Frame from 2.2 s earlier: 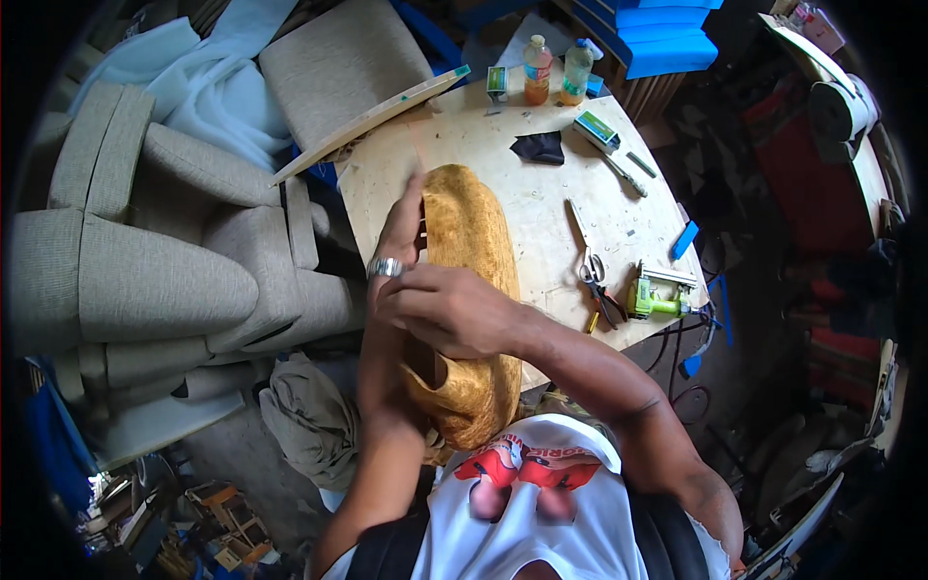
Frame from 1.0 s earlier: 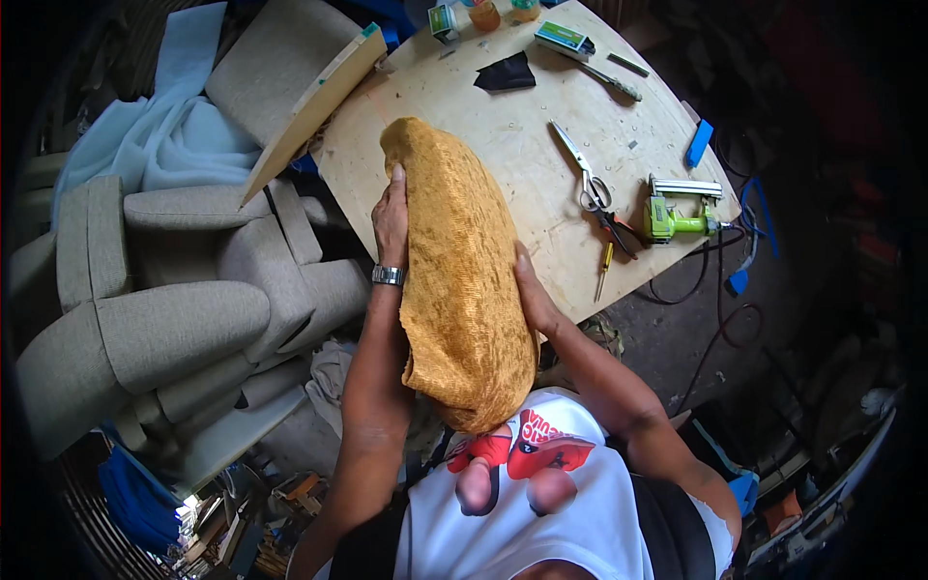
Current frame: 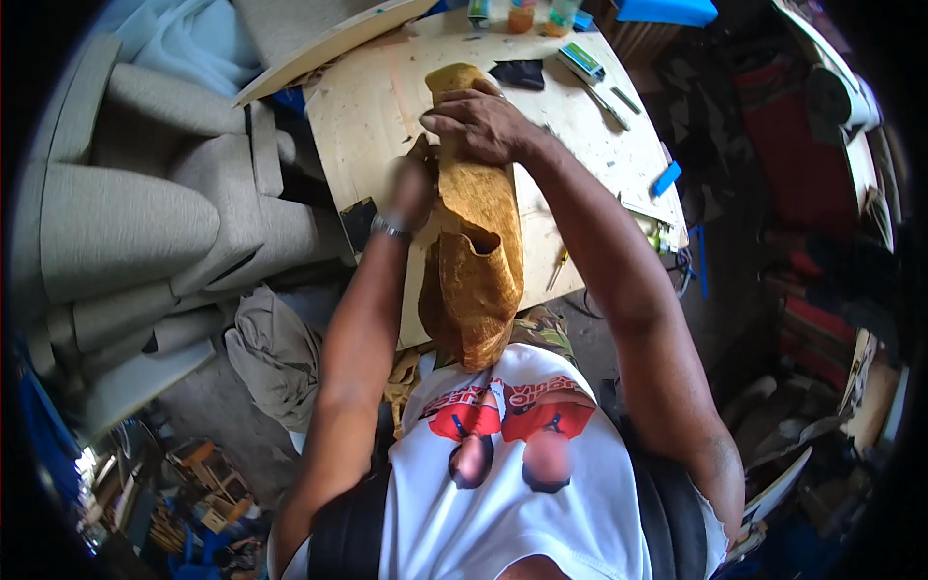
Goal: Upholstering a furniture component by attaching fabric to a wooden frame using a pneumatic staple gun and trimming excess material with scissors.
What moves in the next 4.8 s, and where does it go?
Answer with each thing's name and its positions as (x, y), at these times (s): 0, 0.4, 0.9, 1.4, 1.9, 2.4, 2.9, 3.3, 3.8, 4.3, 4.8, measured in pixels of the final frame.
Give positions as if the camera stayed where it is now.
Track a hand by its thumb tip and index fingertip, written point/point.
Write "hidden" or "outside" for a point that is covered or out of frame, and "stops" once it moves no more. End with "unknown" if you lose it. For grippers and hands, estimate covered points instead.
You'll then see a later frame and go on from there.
gold fabric-covered wooden seat panel: (474, 225) (459, 233) (473, 228) (470, 230) (455, 243) (474, 243) (463, 251) (467, 252) (481, 244) (444, 241) (455, 235)
left hand: (431, 135)/(452, 144) (438, 258)/(426, 257) (481, 342)/(445, 280) (426, 244)/(431, 259) (385, 261)/(422, 239) (414, 250)/(440, 253) (444, 280)/(456, 252) (446, 272)/(454, 263) (438, 263)/(457, 276) (393, 260)/(419, 242) (391, 249)/(428, 229)
right hand: (436, 130)/(423, 117) (406, 139)/(423, 135) (428, 151)/(415, 144) (426, 147)/(425, 144) (530, 153)/(515, 141) (509, 183)/(488, 152) (504, 200)/(495, 163) (500, 201)/(493, 165) (519, 182)/(487, 162) (545, 182)/(520, 171) (486, 189)/(487, 150)

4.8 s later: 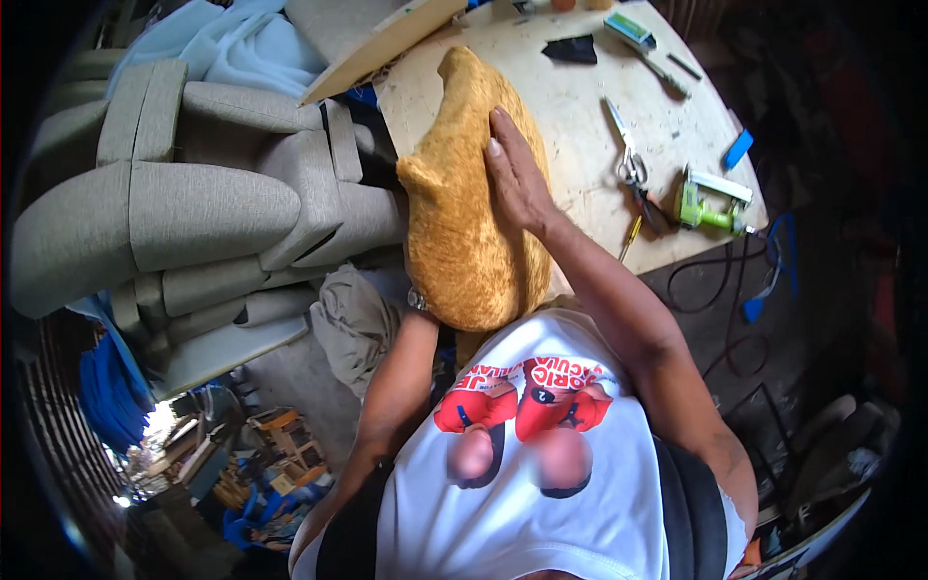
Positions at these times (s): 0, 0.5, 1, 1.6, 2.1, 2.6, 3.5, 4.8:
gold fabric-covered wooden seat panel: (471, 196) (470, 181) (445, 169) (423, 163) (449, 171) (481, 189) (423, 229) (439, 198)
left hand: (412, 211)/(450, 193) (406, 215)/(444, 208) (402, 237)/(445, 229) (405, 187)/(400, 194) (402, 202)/(421, 220) (405, 213)/(431, 224) (373, 234)/(391, 235) (429, 210)/(433, 197)
right hand: (490, 147)/(498, 113) (375, 155)/(434, 147) (357, 161)/(390, 141) (360, 155)/(397, 139) (387, 156)/(417, 137) (525, 121)/(517, 127) (391, 182)/(420, 171) (408, 213)/(441, 171)

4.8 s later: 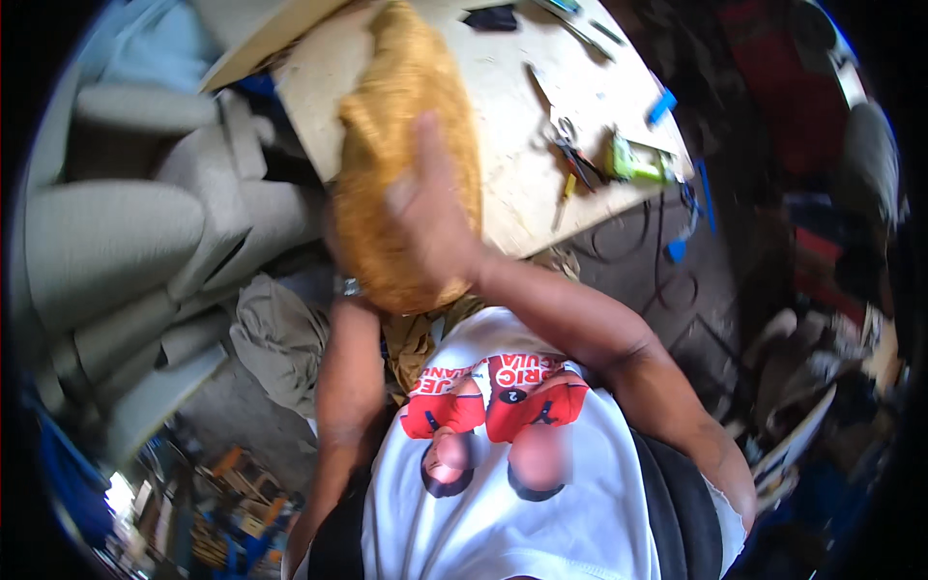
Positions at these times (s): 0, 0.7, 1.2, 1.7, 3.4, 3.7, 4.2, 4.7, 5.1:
gold fabric-covered wooden seat panel: (410, 162) (402, 142) (393, 142) (385, 137) (403, 231) (401, 241) (382, 149) (408, 115) (398, 105)
green pneumatic staple gun: (637, 161) (615, 143) (616, 142) (615, 15) (168, 307) (166, 313) outside (611, 122) (605, 108)
left hand: (392, 179)/(391, 166) (302, 159)/(304, 163) (288, 160)/(299, 161) (346, 145)/(368, 170) (365, 178)/(368, 171) (359, 180)/(359, 168) (315, 133)/(356, 128) (379, 9)/(388, 36) outside/(384, 6)
right hand: (391, 178)/(417, 129) (621, 164)/(619, 141) (617, 151)/(614, 138) (634, 40)/(639, 19) (217, 214)/(199, 192) (212, 214)/(198, 190) (618, 49)/(614, 24) (600, 150)/(608, 121) (513, 39)/(511, 37)

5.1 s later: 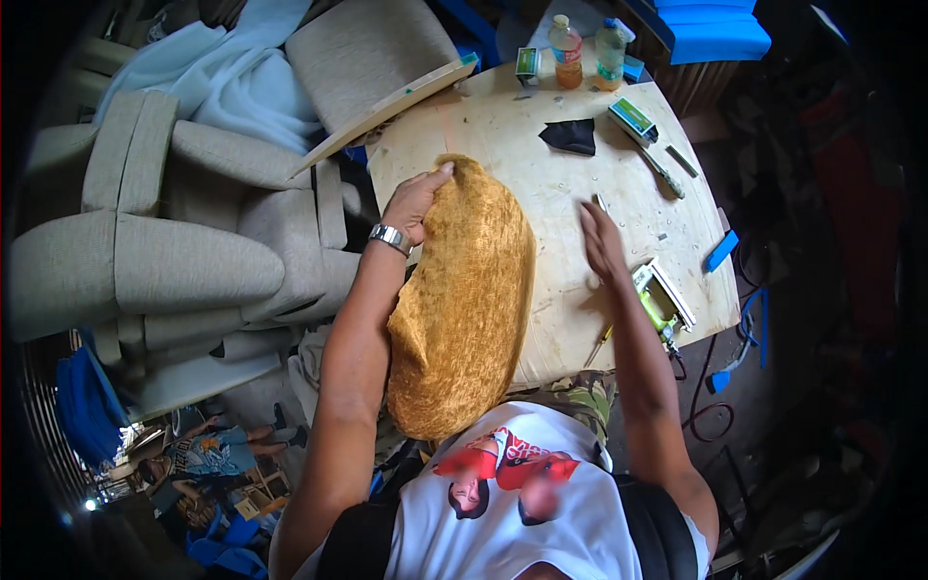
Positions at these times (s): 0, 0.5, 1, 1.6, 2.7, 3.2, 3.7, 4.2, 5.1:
gold fabric-covered wooden seat panel: (464, 293) (465, 290) (456, 309) (467, 298) (450, 317) (445, 321) (451, 313) (465, 311) (444, 302)
left hand: (450, 162)/(464, 173) (451, 179)/(456, 201) (457, 200)/(456, 221) (486, 212)/(491, 229) (417, 195)/(457, 226) (423, 217)/(434, 224) (447, 242)/(461, 246) (450, 242)/(463, 252) (415, 270)/(429, 257)
right hand: (583, 215)/(584, 203) (469, 136)/(463, 163) (537, 218)/(530, 202) (449, 320)/(484, 249) (444, 194)/(447, 192) (437, 206)/(441, 203) (539, 322)/(539, 315) (447, 358)/(471, 295) (453, 237)/(435, 226)

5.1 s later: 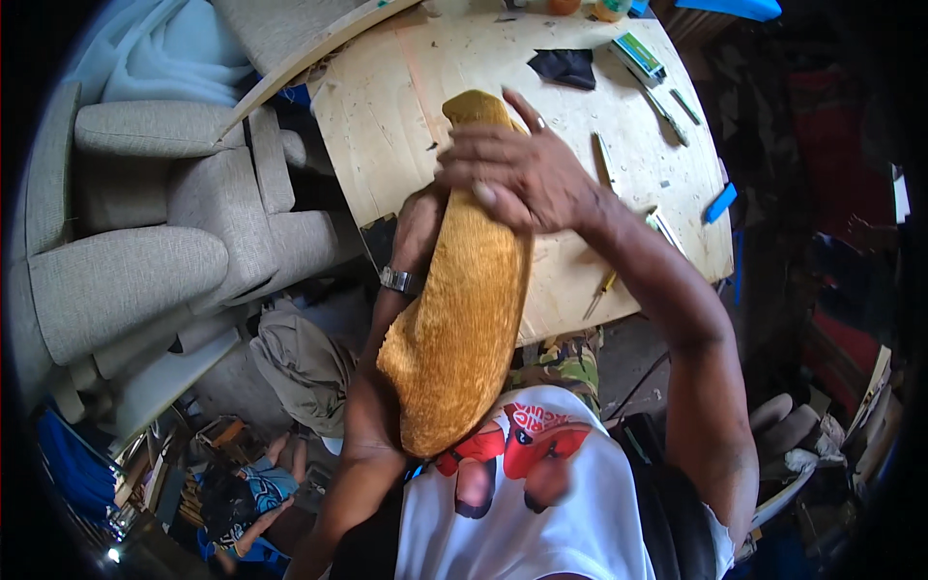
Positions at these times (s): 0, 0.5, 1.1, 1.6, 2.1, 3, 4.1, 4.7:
gold fabric-covered wooden seat panel: (464, 278) (492, 287) (497, 294) (536, 274) (561, 293) (560, 311) (547, 286) (547, 335)
green pneumatic staple gun: (660, 228) (660, 228) (660, 228) (654, 243) (790, 157) (507, 150) (688, 247) (671, 271)
left hand: (415, 235)/(429, 216) (489, 188)/(490, 166) (430, 369)/(448, 347) (530, 177)/(531, 187) (560, 172)/(558, 191) (561, 183)/(564, 186) (544, 177)/(549, 191) (456, 218)/(521, 253)
right hand: (483, 192)/(449, 176) (540, 283)/(545, 192) (566, 272)/(566, 224) (644, 264)/(659, 256) (792, 202)/(799, 150) (545, 168)/(520, 94) (684, 271)/(699, 240) (590, 330)/(568, 285)

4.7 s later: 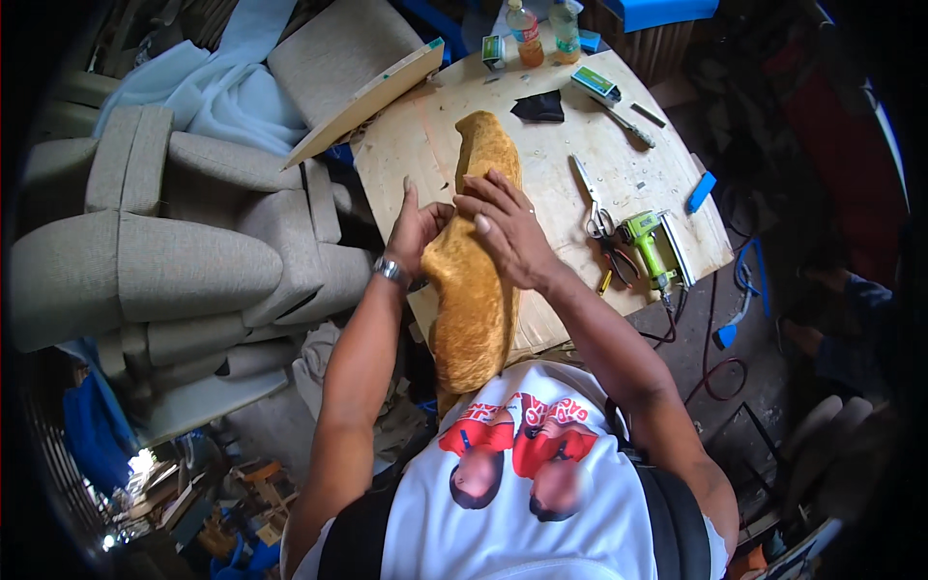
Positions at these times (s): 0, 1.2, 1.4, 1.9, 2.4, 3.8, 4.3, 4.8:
gold fabric-covered wooden seat panel: (476, 258) (471, 255) (471, 261) (476, 251) (474, 257) (443, 228) (435, 229) (426, 231)
left hand: (404, 183)/(457, 208) (437, 185)/(461, 203) (441, 195)/(443, 220) (451, 193)/(476, 210) (452, 201)/(466, 200) (372, 253)/(420, 254) (410, 228)/(423, 258) (381, 223)/(410, 241)
right hand: (483, 223)/(466, 199) (534, 261)/(534, 260) (529, 257)/(520, 259) (496, 204)/(510, 172) (453, 213)/(460, 181) (379, 236)/(427, 217) (387, 231)/(410, 222) (394, 213)/(395, 213)

